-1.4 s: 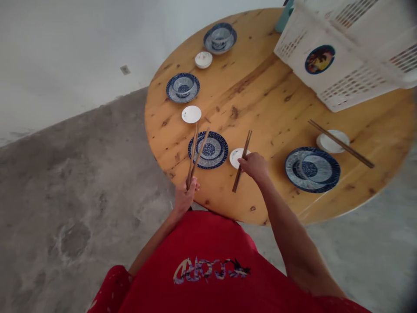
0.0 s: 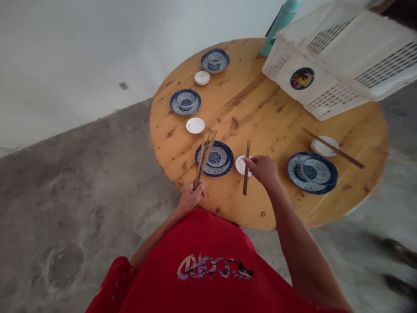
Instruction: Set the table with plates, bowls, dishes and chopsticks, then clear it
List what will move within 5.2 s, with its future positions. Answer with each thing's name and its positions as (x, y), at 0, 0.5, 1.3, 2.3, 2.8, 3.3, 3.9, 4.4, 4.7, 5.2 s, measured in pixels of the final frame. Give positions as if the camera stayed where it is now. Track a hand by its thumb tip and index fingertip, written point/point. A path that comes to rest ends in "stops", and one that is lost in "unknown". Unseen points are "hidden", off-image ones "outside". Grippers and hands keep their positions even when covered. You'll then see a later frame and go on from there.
pair of wooden chopsticks: hidden (219, 165) (212, 170) (173, 153) (195, 132) (200, 133) (196, 127) stops
pair of wooden chopsticks: (202, 163) (207, 164) (196, 170) (120, 139) (135, 121) (149, 96) (164, 81) (164, 74) (165, 71) (177, 72)
left hand: (206, 184)/(206, 189) (210, 186)/(213, 191) (200, 189)/(202, 196) (120, 154)/(128, 155) (131, 130)/(138, 135) (144, 105)/(148, 112) (155, 88)/(159, 96) (155, 87)/(151, 95) (154, 79)/(150, 90) (163, 77)/(163, 91)
right hand: (242, 161)/(244, 167) (211, 170)/(212, 174) (205, 177)/(206, 178) (169, 147)/(175, 154) (195, 129)/(194, 132) (200, 128)/(200, 133) (198, 122)/(200, 130) (165, 66)/(166, 79) (170, 67)/(172, 76) (184, 68)/(184, 76)

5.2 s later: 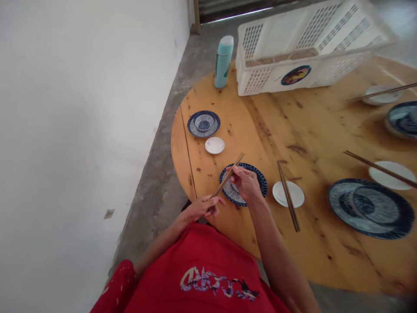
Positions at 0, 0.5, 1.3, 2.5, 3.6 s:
pair of wooden chopsticks: (227, 177) (215, 156) (212, 145) stops
left hand: (219, 198)/(225, 207) (194, 160)/(202, 169) (194, 155)/(196, 161) (180, 149)/(182, 156) (183, 161)/(185, 167)
right hand: (232, 167)/(228, 171) (226, 147)/(225, 152) unknown

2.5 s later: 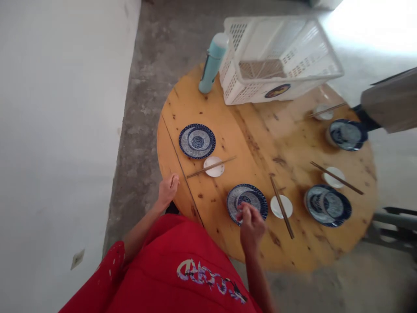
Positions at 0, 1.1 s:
left hand: (177, 177)/(180, 184) (189, 197)/(189, 201)
right hand: (244, 206)/(240, 204) (239, 235)/(232, 232)

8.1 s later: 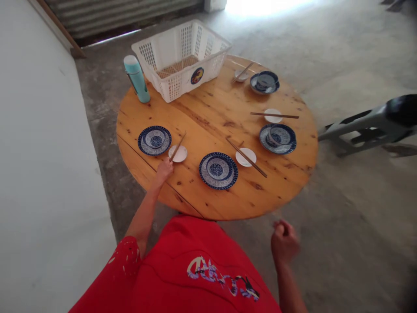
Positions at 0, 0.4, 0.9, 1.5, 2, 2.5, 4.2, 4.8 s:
pair of wooden chopsticks: (247, 157) (245, 157) (262, 161) (331, 176) hidden hidden hidden hidden
pair of wooden chopsticks: (177, 150) (183, 156) (244, 161) (330, 178) (327, 152) (305, 128) (313, 76) (295, 68)
left hand: (171, 163)/(171, 165) (183, 172)/(183, 175) (243, 183)/(242, 181) (359, 206)/(332, 208) (359, 170)/(339, 175) (328, 139)/(328, 144) (326, 77)/(326, 84) (302, 62)/(301, 70)
right hand: (280, 223)/(276, 218) (256, 171)/(264, 165) (255, 177)/(250, 183) (325, 210)/(311, 214) (328, 179)/(309, 184) (314, 162)/(302, 157) (336, 94)/(325, 103) (301, 63)/(290, 71)

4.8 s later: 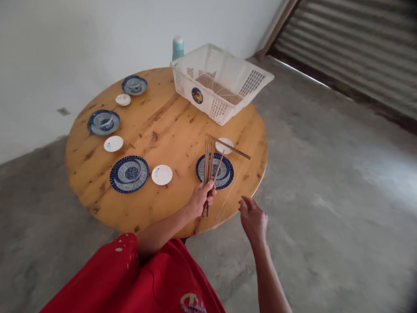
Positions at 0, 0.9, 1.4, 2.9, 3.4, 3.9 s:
pair of wooden chopsticks: (229, 147) (234, 142) (251, 128) hidden hidden hidden
pair of wooden chopsticks: (209, 172) (233, 156) (268, 138) (372, 100) (282, 104) (268, 74)
left hand: (217, 179)/(214, 188) (241, 157)/(237, 168) (274, 146)/(271, 154) (250, 143)/(270, 138) (256, 136)/(260, 147) (275, 109)/(273, 124)
right hand: (242, 201)/(240, 198) (246, 158)/(245, 163) (278, 161)/(267, 166) (331, 104)/(318, 124) (266, 119)/(268, 135) (274, 76)/(268, 97)

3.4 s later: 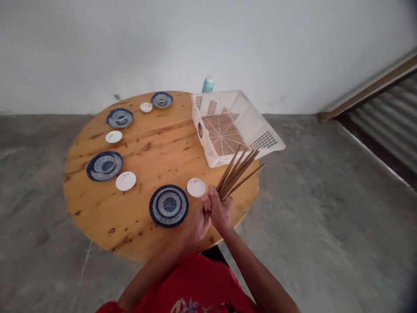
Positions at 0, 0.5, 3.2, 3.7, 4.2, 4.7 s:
pair of wooden chopsticks: (231, 180) (225, 155) hidden hidden (242, 145) (242, 145)
left hand: (208, 196)/(209, 208) (242, 180)/(234, 194) (161, 242)/(166, 242) (149, 244)/(154, 244) (159, 286)/(164, 283) (182, 277)/(186, 277)
right hand: (209, 186)/(212, 201) (240, 150)/(236, 165) (223, 211)/(222, 210) (216, 236)/(216, 235) (218, 234)/(215, 233) (216, 248)/(214, 250)

